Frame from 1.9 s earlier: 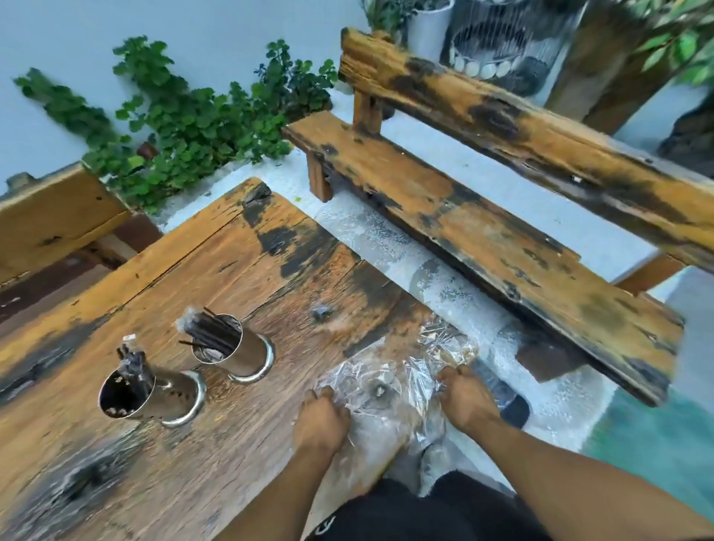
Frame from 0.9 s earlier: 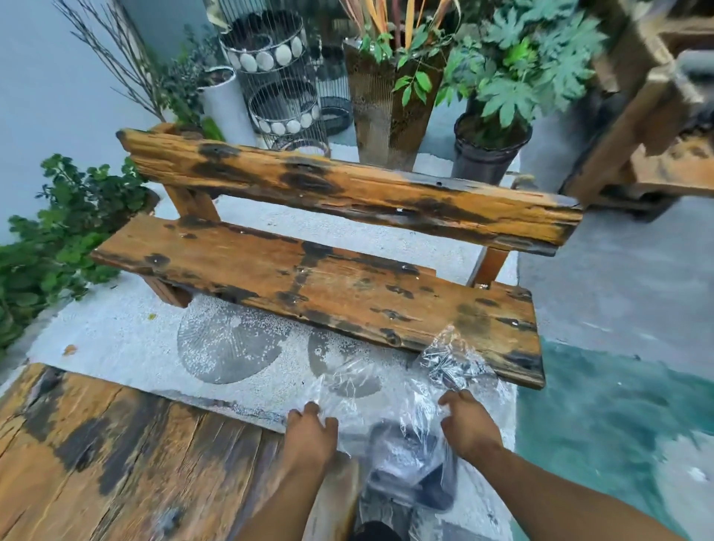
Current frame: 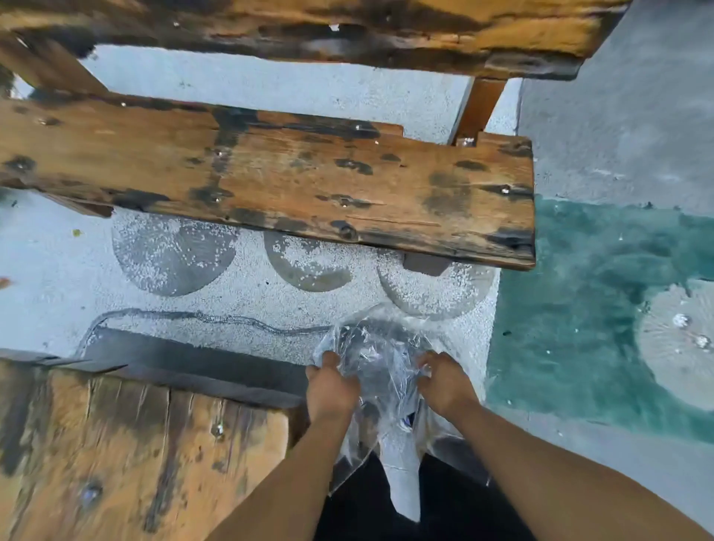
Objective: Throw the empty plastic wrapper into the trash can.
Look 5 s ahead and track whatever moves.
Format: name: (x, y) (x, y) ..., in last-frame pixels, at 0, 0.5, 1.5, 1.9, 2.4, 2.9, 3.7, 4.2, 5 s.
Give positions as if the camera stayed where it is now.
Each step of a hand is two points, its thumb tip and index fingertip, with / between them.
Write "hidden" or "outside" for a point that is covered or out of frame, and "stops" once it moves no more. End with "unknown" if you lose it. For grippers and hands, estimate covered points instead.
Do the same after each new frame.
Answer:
clear plastic wrapper: (385, 374) (382, 374) (378, 351) stops
left hand: (348, 376)/(335, 360) (357, 375)/(342, 366) (368, 343)/(358, 336) (368, 341)/(355, 334) (373, 364)/(364, 371) (367, 387)/(357, 403) (301, 419)/(306, 426) (265, 412)/(275, 414) outside
right hand: (422, 377)/(419, 368) (401, 384)/(400, 378) (387, 349)/(388, 347) (392, 350)/(392, 346) (409, 376)/(411, 379) (411, 405)/(413, 412) (413, 435)/(413, 447) (363, 409)/(367, 431) (283, 486)/(287, 503)

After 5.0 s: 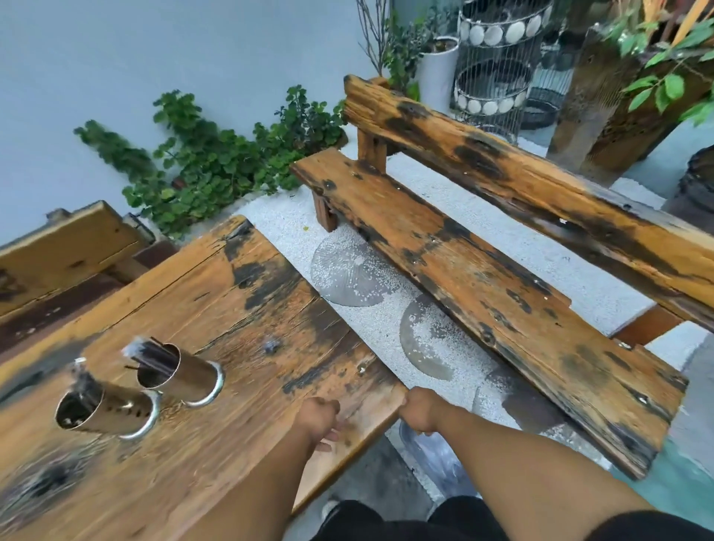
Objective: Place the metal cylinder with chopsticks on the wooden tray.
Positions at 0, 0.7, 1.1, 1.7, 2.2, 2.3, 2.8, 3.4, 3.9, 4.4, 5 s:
perforated metal chopstick holder: (105, 409) (105, 409) (105, 409) (105, 409) (105, 409) (105, 409) (101, 413) (98, 415) (66, 462) outside outside
smooth metal chopstick holder: (178, 374) (178, 374) (178, 374) (178, 374) (178, 374) (178, 374) (187, 375) (190, 375) (175, 406) (120, 488) outside
left hand: (331, 408)/(332, 413) (213, 459)/(216, 467) (169, 486)/(176, 494) outside (93, 469)/(75, 472) (94, 458)/(72, 463) (99, 421)/(57, 421) (104, 415)/(74, 408) (73, 474)/(36, 467) outside outside
right hand: (405, 409)/(413, 411) (262, 422)/(270, 427) (235, 440)/(242, 440) (183, 480)/(180, 488) (166, 437)/(200, 394) (166, 429)/(206, 381) (147, 412)/(193, 363) (153, 404)/(187, 365) (138, 452)/(167, 411) outside/(110, 486) outside

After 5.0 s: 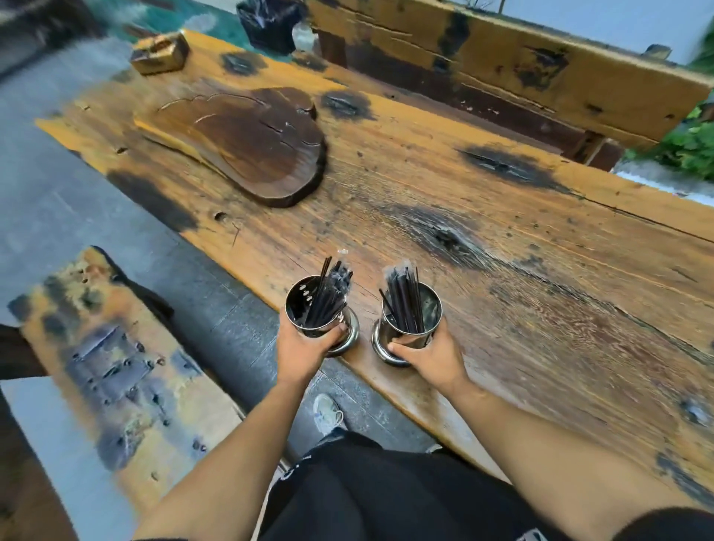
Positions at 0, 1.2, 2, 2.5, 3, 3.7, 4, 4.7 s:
perforated metal chopstick holder: (320, 313) (201, 234) (149, 187) (145, 158) (149, 125) (173, 101) (193, 102) (200, 110)
smooth metal chopstick holder: (407, 320) (263, 230) (201, 192) (193, 162) (190, 135) (213, 123) (224, 119) (228, 125)
left hand: (347, 329)/(306, 300) (210, 238)/(183, 221) (146, 186)/(133, 173) (145, 158)/(133, 143) (143, 126)/(138, 110) (162, 98)/(164, 84) (181, 100)/(186, 87) (188, 110)/(193, 93)
right hand: (388, 347)/(418, 314) (241, 247)/(267, 224) (171, 199)/(200, 196) (167, 167)/(196, 159) (162, 137)/(191, 133) (186, 121)/(212, 125) (199, 116)/(229, 116) (202, 122)/(236, 122)

